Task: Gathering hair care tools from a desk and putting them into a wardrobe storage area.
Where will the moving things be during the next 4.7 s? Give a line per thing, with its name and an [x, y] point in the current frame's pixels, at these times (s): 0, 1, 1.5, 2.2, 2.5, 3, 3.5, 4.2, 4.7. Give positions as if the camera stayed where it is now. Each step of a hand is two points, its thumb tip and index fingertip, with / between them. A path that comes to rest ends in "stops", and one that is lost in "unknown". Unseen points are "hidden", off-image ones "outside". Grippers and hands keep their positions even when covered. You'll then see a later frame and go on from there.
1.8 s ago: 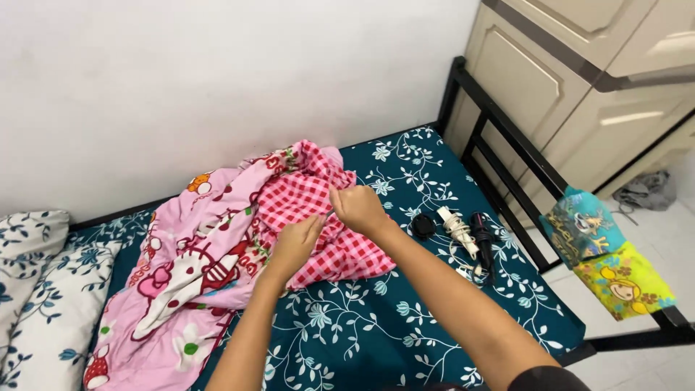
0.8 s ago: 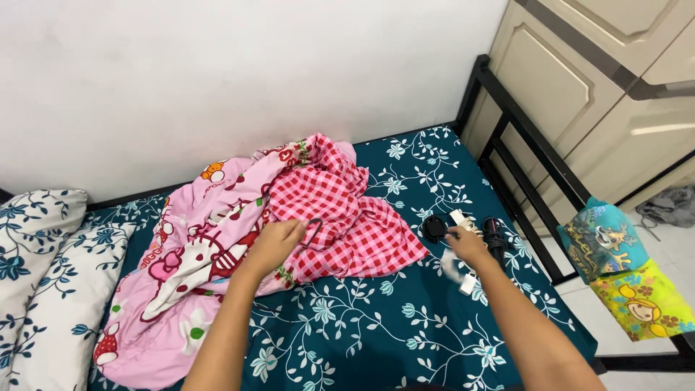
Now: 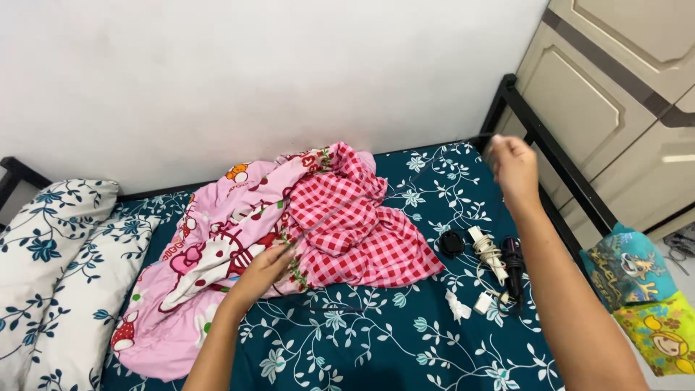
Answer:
black cable: [320, 220] [333, 195] [351, 209] [350, 211] [352, 209] [356, 206] [365, 173] [374, 182] [417, 167]
left hand: [294, 251]/[294, 259] [290, 195]/[293, 220] [330, 200]/[335, 216] [347, 211]/[343, 215] [346, 209]/[347, 214] [349, 206]/[353, 214] [347, 223]/[357, 233] [405, 242]/[379, 210] [366, 243]/[367, 251]
right hand: [493, 138]/[487, 150] [381, 218]/[370, 216] [372, 210]/[370, 216] [361, 211]/[361, 217] [362, 205]/[358, 210] [370, 201]/[368, 208] [391, 175]/[382, 176] [400, 156]/[389, 170] [463, 124]/[449, 127]

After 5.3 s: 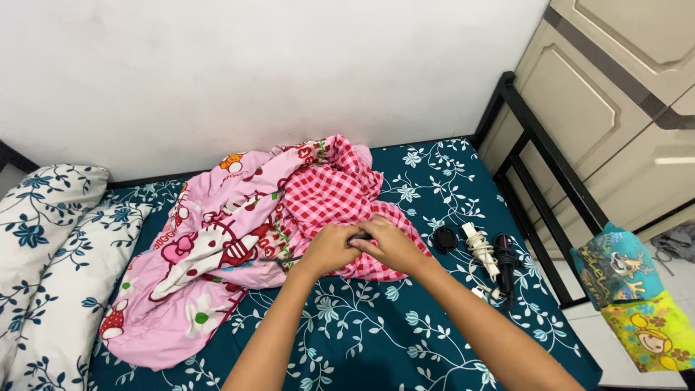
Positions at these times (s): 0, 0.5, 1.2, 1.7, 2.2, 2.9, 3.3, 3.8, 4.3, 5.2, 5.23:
black cable: [358, 235] [355, 235] [361, 212] [420, 256] [484, 282] [452, 290] [452, 290] [452, 290] hidden hidden hidden
left hand: [362, 246]/[357, 242] [335, 249]/[326, 254] [348, 224]/[347, 228] [381, 236]/[393, 233] [410, 308]/[411, 310] [330, 265]/[318, 275] [323, 237]/[322, 234] [309, 287]/[313, 287] [379, 276]/[383, 279] [629, 300]/[625, 295] [633, 294]/[629, 289]
right hand: [354, 247]/[353, 220] [383, 226]/[394, 241] [382, 222]/[388, 238] [403, 280]/[405, 285] [473, 304]/[482, 299] [426, 279]/[436, 257] [364, 254]/[367, 256] [365, 283]/[383, 270] [446, 310]/[475, 301] [664, 332]/[681, 298] [669, 325]/[689, 291]

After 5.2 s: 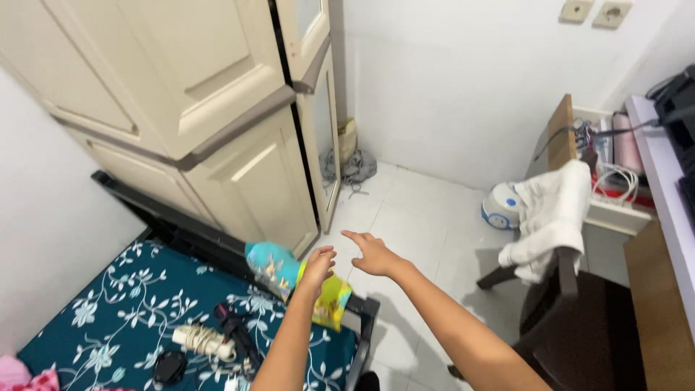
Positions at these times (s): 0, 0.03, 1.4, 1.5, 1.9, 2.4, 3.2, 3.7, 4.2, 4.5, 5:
beige paneled wardrobe door: [228, 119] [228, 119] [223, 49] [224, 59] [220, 61] [229, 82] [84, 260] stops
mirrored wardrobe door with blue backing: [315, 103] [315, 103] outside outside outside outside stops
left hand: [334, 249]/[334, 244] [333, 242]/[333, 237] [311, 110]/[300, 90] [310, 110]/[300, 92] [307, 101]/[296, 86] [305, 100]/[296, 103] [290, 86]/[277, 103] [200, 37]/[171, 31] [120, 26]/[102, 35] [123, 10]/[98, 25] [117, 3]/[122, 26]
right hand: [354, 259]/[343, 227] [352, 252]/[341, 220] [308, 99]/[295, 83] [314, 101]/[297, 85] [325, 102]/[322, 100] [309, 81]/[289, 67] [266, 51]/[238, 24] [206, 18]/outside [135, 19]/[137, 32] outside/[118, 15] outside

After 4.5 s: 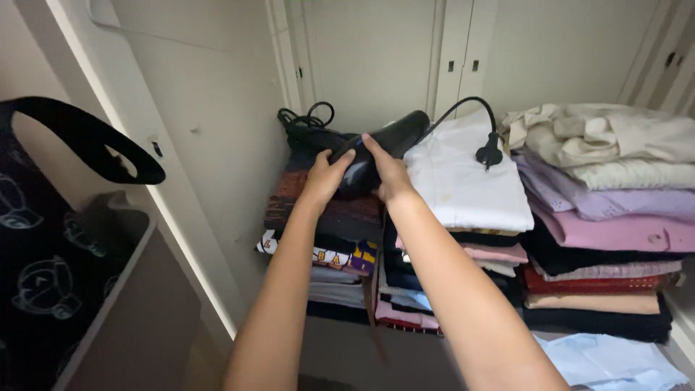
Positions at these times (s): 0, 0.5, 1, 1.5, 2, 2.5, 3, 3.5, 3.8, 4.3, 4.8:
black hair dryer: [367, 157] [385, 169] [404, 286] [358, 382] outside outside hidden hidden hidden hidden hidden
left hand: [350, 151]/[327, 150] [343, 143]/[351, 162] [330, 171]/[331, 177] [311, 217]/[317, 204] [269, 215]/[289, 227] [342, 321]/[359, 344] outside outside outside outside unknown
right hand: [366, 137]/[362, 147] [386, 136]/[371, 143] [373, 282]/[366, 238] [395, 236]/[382, 197] [366, 245]/[370, 234] outside/[423, 388] outside outside outside unknown

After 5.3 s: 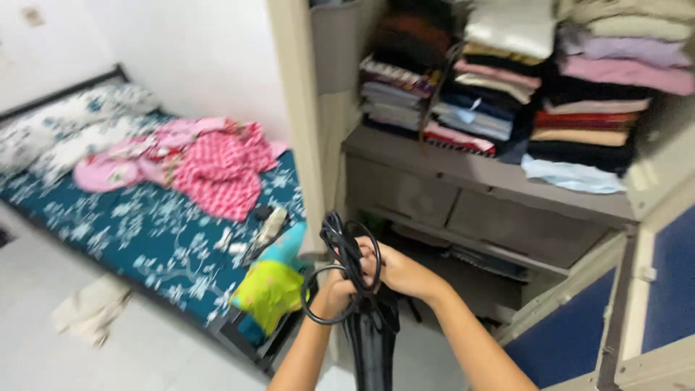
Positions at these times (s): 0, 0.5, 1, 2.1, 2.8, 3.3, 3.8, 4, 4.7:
black hair dryer: [369, 320] [200, 350] [163, 322] [147, 221] [207, 213] stops
left hand: [368, 282]/[371, 256] [227, 316]/[230, 278] [160, 306]/[155, 294] [171, 223]/[161, 205] [196, 246]/[199, 247] [255, 226]/[263, 229] [343, 273]/[353, 280] [368, 305]/[381, 300] [472, 229]/[459, 192]
right hand: [357, 261]/[345, 245] [196, 309]/[182, 282] [111, 302]/[112, 283] [168, 214]/[173, 207] [237, 244]/[244, 240] [246, 209]/[253, 210] unknown

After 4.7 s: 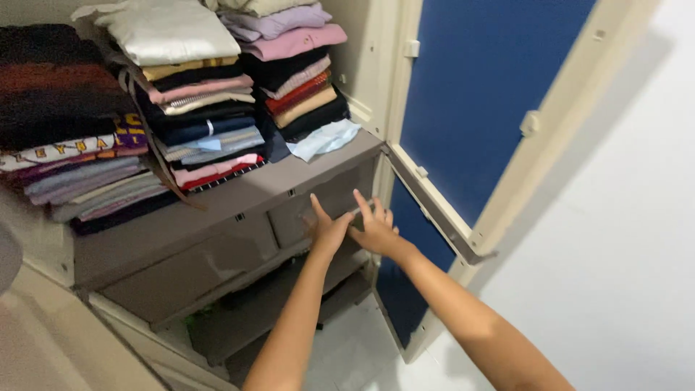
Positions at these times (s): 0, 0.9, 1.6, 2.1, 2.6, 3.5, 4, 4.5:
small light blue cloth: [324, 139] [321, 135] [314, 145] [302, 144] hidden hidden hidden hidden
left hand: [351, 214]/[308, 195] [306, 168]/[292, 156] [305, 148]/[308, 150] [288, 151]/[297, 153] [291, 143]/[309, 138] [179, 358]/[204, 311] outside outside
right hand: [346, 233]/[353, 194] [322, 143]/[334, 117] [315, 153]/[314, 157] [300, 152]/[294, 156] [289, 137]/[296, 152] [234, 374]/[232, 382] outside outside

